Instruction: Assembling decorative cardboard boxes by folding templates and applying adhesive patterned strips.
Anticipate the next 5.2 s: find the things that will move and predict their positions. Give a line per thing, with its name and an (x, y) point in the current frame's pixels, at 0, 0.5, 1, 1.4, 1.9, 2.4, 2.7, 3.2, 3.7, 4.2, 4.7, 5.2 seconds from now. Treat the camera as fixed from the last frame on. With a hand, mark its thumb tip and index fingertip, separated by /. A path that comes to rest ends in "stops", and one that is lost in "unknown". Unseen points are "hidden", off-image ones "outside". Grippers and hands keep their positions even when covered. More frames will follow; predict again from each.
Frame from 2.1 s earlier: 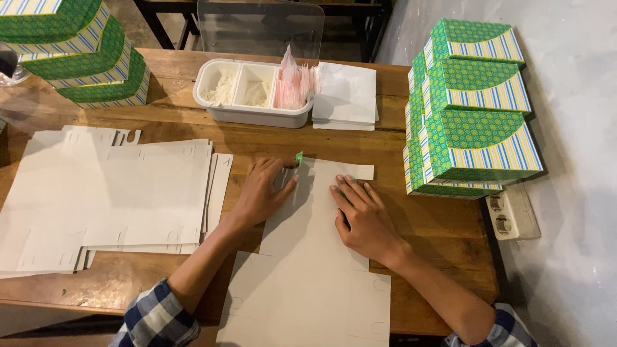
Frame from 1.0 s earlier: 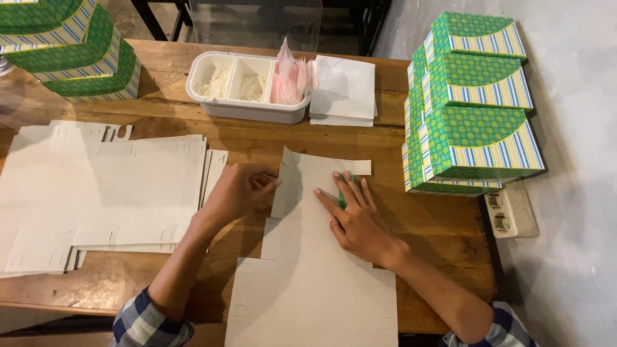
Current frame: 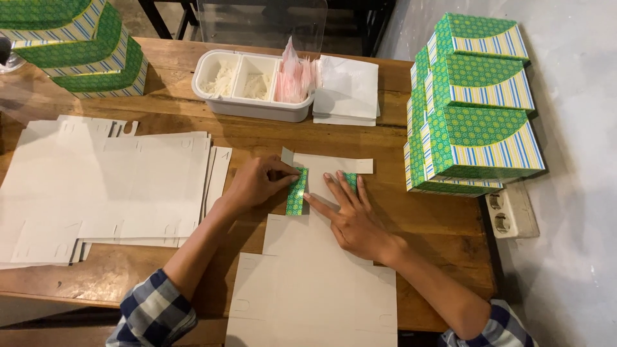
green patterned cardboard box template: (316, 251) (316, 251) (315, 249) (314, 244) (317, 239) (306, 220) (304, 221) stops
left hand: (292, 180)/(295, 172) (292, 171)/(283, 146) (288, 196)/(282, 147) (290, 217)/(282, 138) (340, 263)/(350, 216) (326, 235)/(331, 185) (328, 241)/(334, 188) (328, 242)/(333, 188) (327, 239)/(323, 199) (323, 222)/(321, 198) (323, 221)/(314, 200) (324, 223)/(319, 198)
right hand: (338, 216)/(306, 199) (337, 216)/(303, 203) (336, 215)/(302, 202) (336, 200)/(323, 183) (361, 195)/(370, 206) (353, 200)/(347, 185) (351, 196)/(349, 195) (350, 199)/(352, 186) (333, 215)/(343, 192) (328, 212)/(345, 189) (327, 195)/(344, 163) (327, 219)/(346, 174)

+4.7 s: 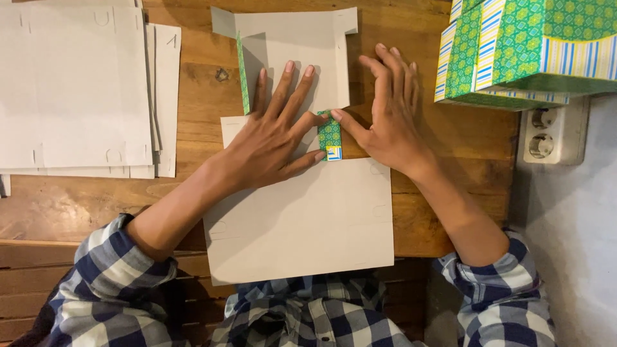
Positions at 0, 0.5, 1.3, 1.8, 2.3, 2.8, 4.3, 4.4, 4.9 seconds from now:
green patterned cardboard box template: (296, 153) (296, 153) (297, 160) (299, 164) (300, 166) (298, 166) (300, 170) (300, 169) (296, 182)
left hand: (327, 152)/(315, 119) (329, 155)/(322, 117) (327, 159)/(321, 122) (326, 164)/(324, 125) (328, 165)/(326, 126) (326, 166)/(325, 127) (327, 168)/(325, 130) (327, 168)/(323, 131) (313, 185)/(319, 161)
right hand: (333, 113)/(362, 61) (332, 147)/(363, 81) (333, 141)/(367, 97) (335, 123)/(363, 100) (331, 171)/(362, 100) (332, 145)/(359, 100) (335, 160)/(359, 94) (337, 150)/(359, 92) (337, 141)/(372, 86)

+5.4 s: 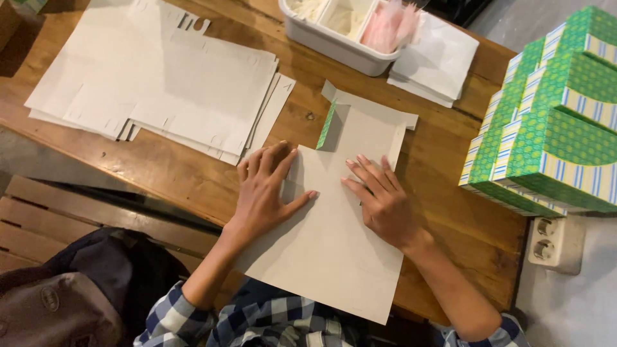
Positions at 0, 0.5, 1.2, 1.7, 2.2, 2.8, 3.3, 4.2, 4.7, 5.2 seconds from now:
green patterned cardboard box template: (335, 204) (337, 205) (338, 204) (345, 201) (367, 197) (369, 196) (367, 199) stops
left hand: (315, 195)/(297, 153) (312, 203)/(307, 154) (315, 195)/(323, 175) (327, 198)/(329, 184) (355, 179)/(343, 166) (345, 162)/(345, 142) (338, 176)/(347, 126) (341, 177)/(352, 126) (341, 173)/(353, 127) (335, 192)/(355, 129)
right hand: (358, 187)/(343, 182) (346, 197)/(333, 181) (342, 198)/(334, 181) (345, 195)/(341, 179) (348, 193)/(353, 171) (351, 190)/(352, 167) stops

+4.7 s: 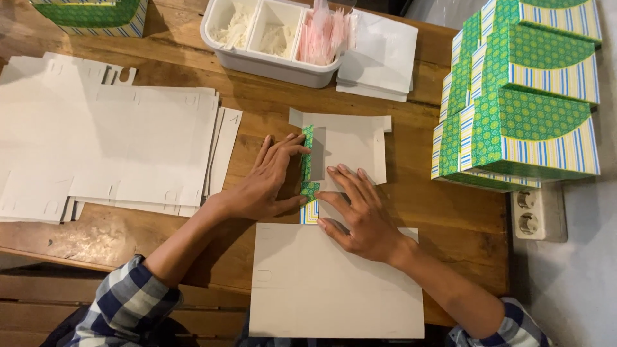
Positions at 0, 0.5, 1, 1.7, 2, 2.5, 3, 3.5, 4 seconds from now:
left hand: (308, 202)/(308, 153) (306, 225)/(311, 154) (305, 192)/(311, 155) (303, 188)/(309, 148) (306, 209)/(311, 151) (304, 235)/(313, 154) (304, 194)/(307, 146) (304, 221)/(311, 149) (304, 225)/(311, 151)

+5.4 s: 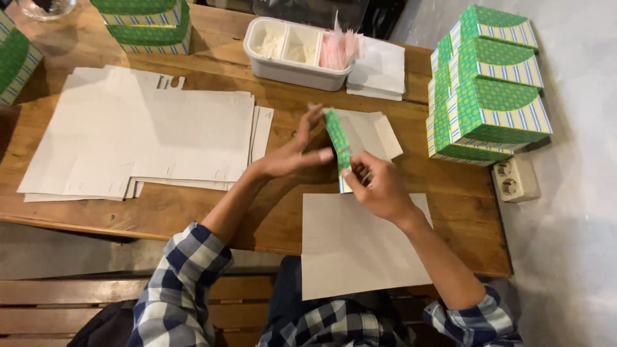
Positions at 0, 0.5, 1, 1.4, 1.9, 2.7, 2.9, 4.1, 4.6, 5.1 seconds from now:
green patterned cardboard box template: (364, 198) (414, 159) (362, 163) (356, 169) (363, 164) (354, 172) (354, 173) (351, 166) stops
left hand: (337, 159)/(323, 104) (315, 129)/(288, 85) (310, 118)/(336, 124) (338, 151)/(314, 130) (340, 139)/(336, 122) (348, 168)/(371, 143) (370, 191)/(376, 164) (373, 179)/(369, 160) (376, 171)/(370, 155) (377, 170)/(371, 155)
right hand: (347, 172)/(350, 173) (424, 135)/(419, 123) (403, 148)/(396, 150) (393, 142)/(391, 153) (390, 144)/(387, 141) (386, 147)/(395, 133) (398, 148)/(401, 141) (377, 153)/(375, 133) (376, 148)/(367, 114) (376, 154)/(370, 118)

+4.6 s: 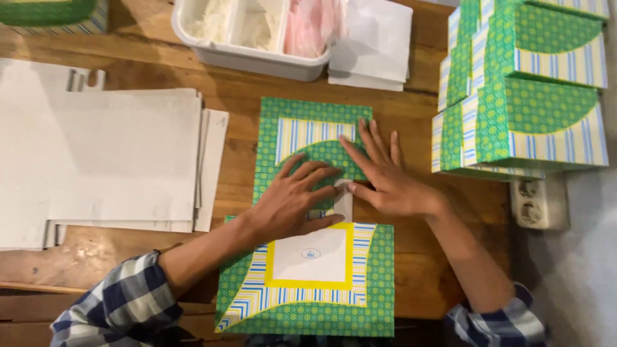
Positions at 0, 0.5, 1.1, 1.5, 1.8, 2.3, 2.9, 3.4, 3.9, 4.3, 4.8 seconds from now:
right hand: (346, 185)/(336, 137) (347, 192)/(341, 140) (344, 227)/(345, 139) (341, 206)/(345, 139) (345, 190)/(344, 139) (347, 178)/(347, 138) (342, 222)/(347, 139) (343, 223)/(345, 140) (345, 189)/(344, 141) (348, 185)/(343, 141) (342, 222)/(348, 145)

